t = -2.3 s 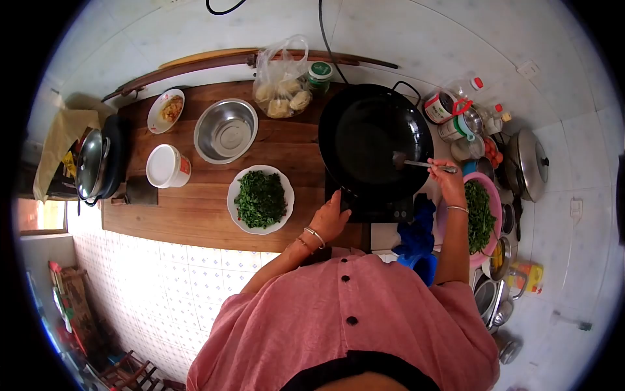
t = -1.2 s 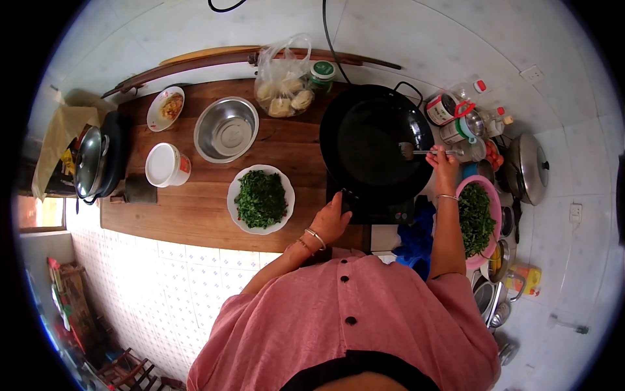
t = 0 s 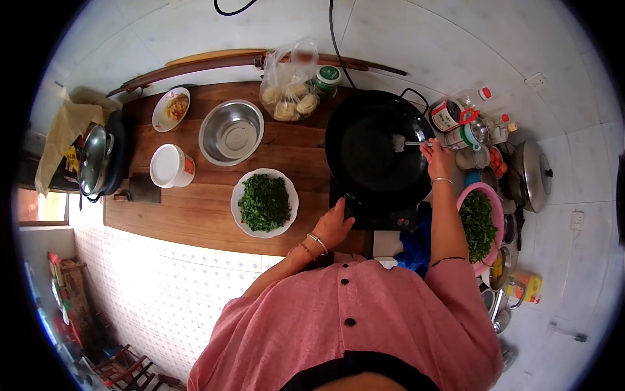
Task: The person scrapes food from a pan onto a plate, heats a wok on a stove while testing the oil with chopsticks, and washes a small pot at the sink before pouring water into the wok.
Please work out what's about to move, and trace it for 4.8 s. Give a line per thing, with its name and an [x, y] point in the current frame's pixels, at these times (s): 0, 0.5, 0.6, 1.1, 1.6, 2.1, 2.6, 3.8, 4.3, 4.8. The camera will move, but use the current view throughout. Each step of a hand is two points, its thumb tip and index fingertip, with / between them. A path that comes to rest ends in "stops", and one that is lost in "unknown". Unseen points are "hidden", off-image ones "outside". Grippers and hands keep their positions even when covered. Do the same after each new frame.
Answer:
metal spatula: [418, 144] [386, 147] [395, 144] [384, 161] [370, 167] [368, 164] [370, 166] [363, 162] [356, 157] [360, 168]
white plate of chopped greens: [265, 202] [265, 202] [265, 202] [265, 202] [265, 202] [265, 202] [265, 202] [284, 183] [277, 177] [281, 175]
left hand: [353, 220]/[343, 197] [351, 219]/[341, 198] [351, 220]/[342, 198] [352, 219]/[342, 195] [347, 213]/[339, 200] [279, 246]/[285, 243] [272, 232]/[267, 222] [285, 220]/[278, 199] [280, 217]/[273, 196] [282, 218]/[274, 194]
right hand: [436, 138]/[430, 140] [399, 134]/[394, 139] [409, 134]/[403, 138] [398, 151]/[393, 155] [387, 158]/[383, 161] [385, 157]/[381, 160] [388, 158]/[383, 161] [385, 153]/[380, 155] [382, 154]/[377, 153] [386, 173]/[385, 167]

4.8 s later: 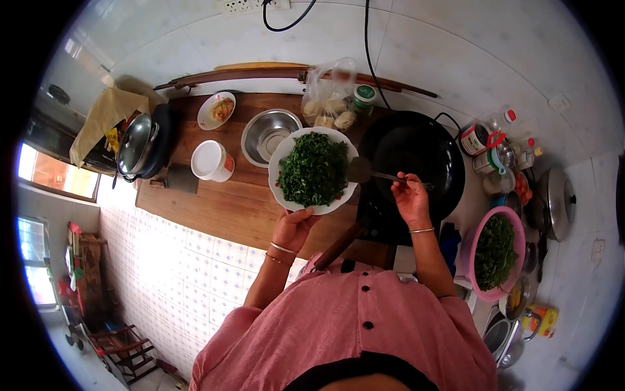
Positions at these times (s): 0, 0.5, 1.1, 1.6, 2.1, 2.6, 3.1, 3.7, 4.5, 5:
metal spatula: [386, 176] [420, 176] [454, 172] [426, 190] [442, 172] [439, 163] [450, 155] [437, 147] [425, 123] [424, 135]
white plate of chopped greens: [313, 171] [321, 173] [321, 177] [321, 181] stops
left hand: [309, 211]/[305, 189] [313, 214]/[310, 193] [313, 218]/[307, 195] [316, 221]/[310, 201] [319, 223]/[314, 205] stops
right hand: [409, 182]/[409, 177] [440, 180]/[436, 175] [474, 156]/[468, 160] [436, 168]/[435, 176] [444, 152]/[445, 158] [445, 145]/[443, 151] [464, 146]/[460, 149] [452, 138]/[447, 142] [432, 112]/[428, 117] [432, 123]/[428, 129]

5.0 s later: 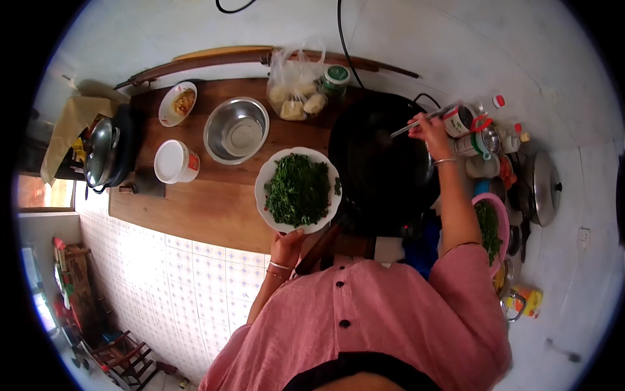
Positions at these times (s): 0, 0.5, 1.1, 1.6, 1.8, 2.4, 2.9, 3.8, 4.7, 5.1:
metal spatula: [410, 126] [438, 159] [435, 184] [422, 187] [426, 194] [402, 206] [397, 199] [395, 197] [397, 173] [422, 153]
right hand: [420, 114]/[415, 119] [446, 143]/[444, 149] [447, 168]/[448, 164] [428, 182]/[427, 180] [436, 183]/[434, 186] [412, 203]/[412, 200] [407, 201]/[408, 197] [402, 199]/[399, 196] [415, 172]/[411, 169] [445, 153]/[441, 151]

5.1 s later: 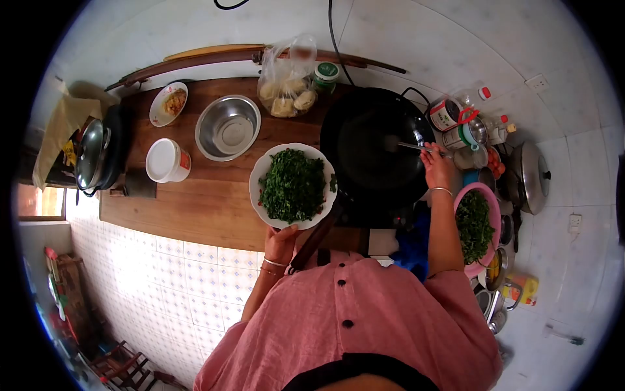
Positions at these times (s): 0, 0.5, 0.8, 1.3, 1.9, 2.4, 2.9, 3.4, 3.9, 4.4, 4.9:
metal spatula: [414, 147] [409, 144] [394, 151] [379, 158] [382, 155] [390, 159] [363, 164] [370, 158] [378, 181] [387, 183] [412, 174]
right hand: [436, 146]/[433, 144] [432, 141]/[429, 140] [416, 148]/[413, 146] [401, 156]/[398, 155] [411, 148]/[405, 147] [411, 149]/[408, 149] [392, 151]/[388, 151] [411, 155]/[404, 152] [418, 199]/[419, 194] [416, 207]/[419, 204] [450, 192]/[440, 187]

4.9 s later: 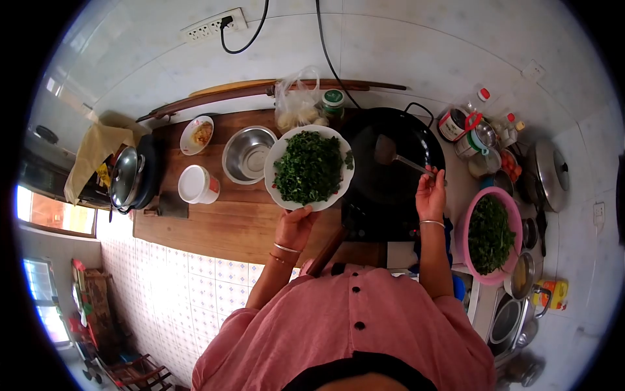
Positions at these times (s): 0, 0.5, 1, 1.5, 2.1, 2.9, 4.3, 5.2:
metal spatula: [407, 162] [390, 161] [394, 176] [432, 166] [406, 179] [424, 130] [399, 114] [409, 129]
right hand: [445, 174]/[435, 170] [428, 153]/[419, 156] [430, 159]/[421, 163] [455, 152]/[448, 157] [425, 159]/[419, 167] [429, 124]/[426, 126] [408, 108]/[404, 112] [426, 118]/[420, 123]

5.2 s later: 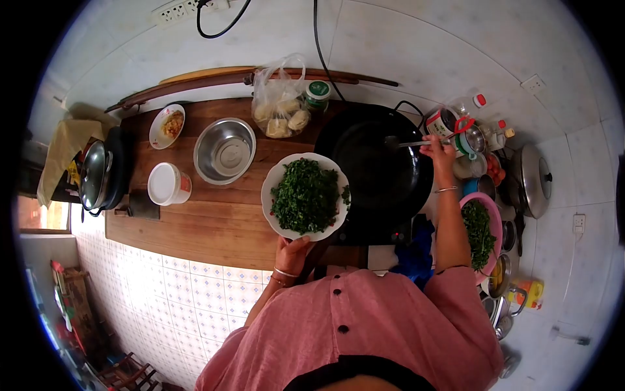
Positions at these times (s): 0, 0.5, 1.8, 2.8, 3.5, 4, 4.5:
metal spatula: [414, 144] [414, 150] [367, 177] [376, 177] [373, 172] [361, 171] [363, 175]
white plate of chopped greens: [306, 196] [304, 196] [297, 199] [297, 201] [295, 199] [293, 195] [293, 192]
right hand: [434, 135]/[427, 138] [435, 143]/[428, 145] [395, 166]/[390, 170] [404, 161]/[399, 165] [399, 164]/[394, 167] [395, 160]/[389, 164] [401, 172]/[398, 171]

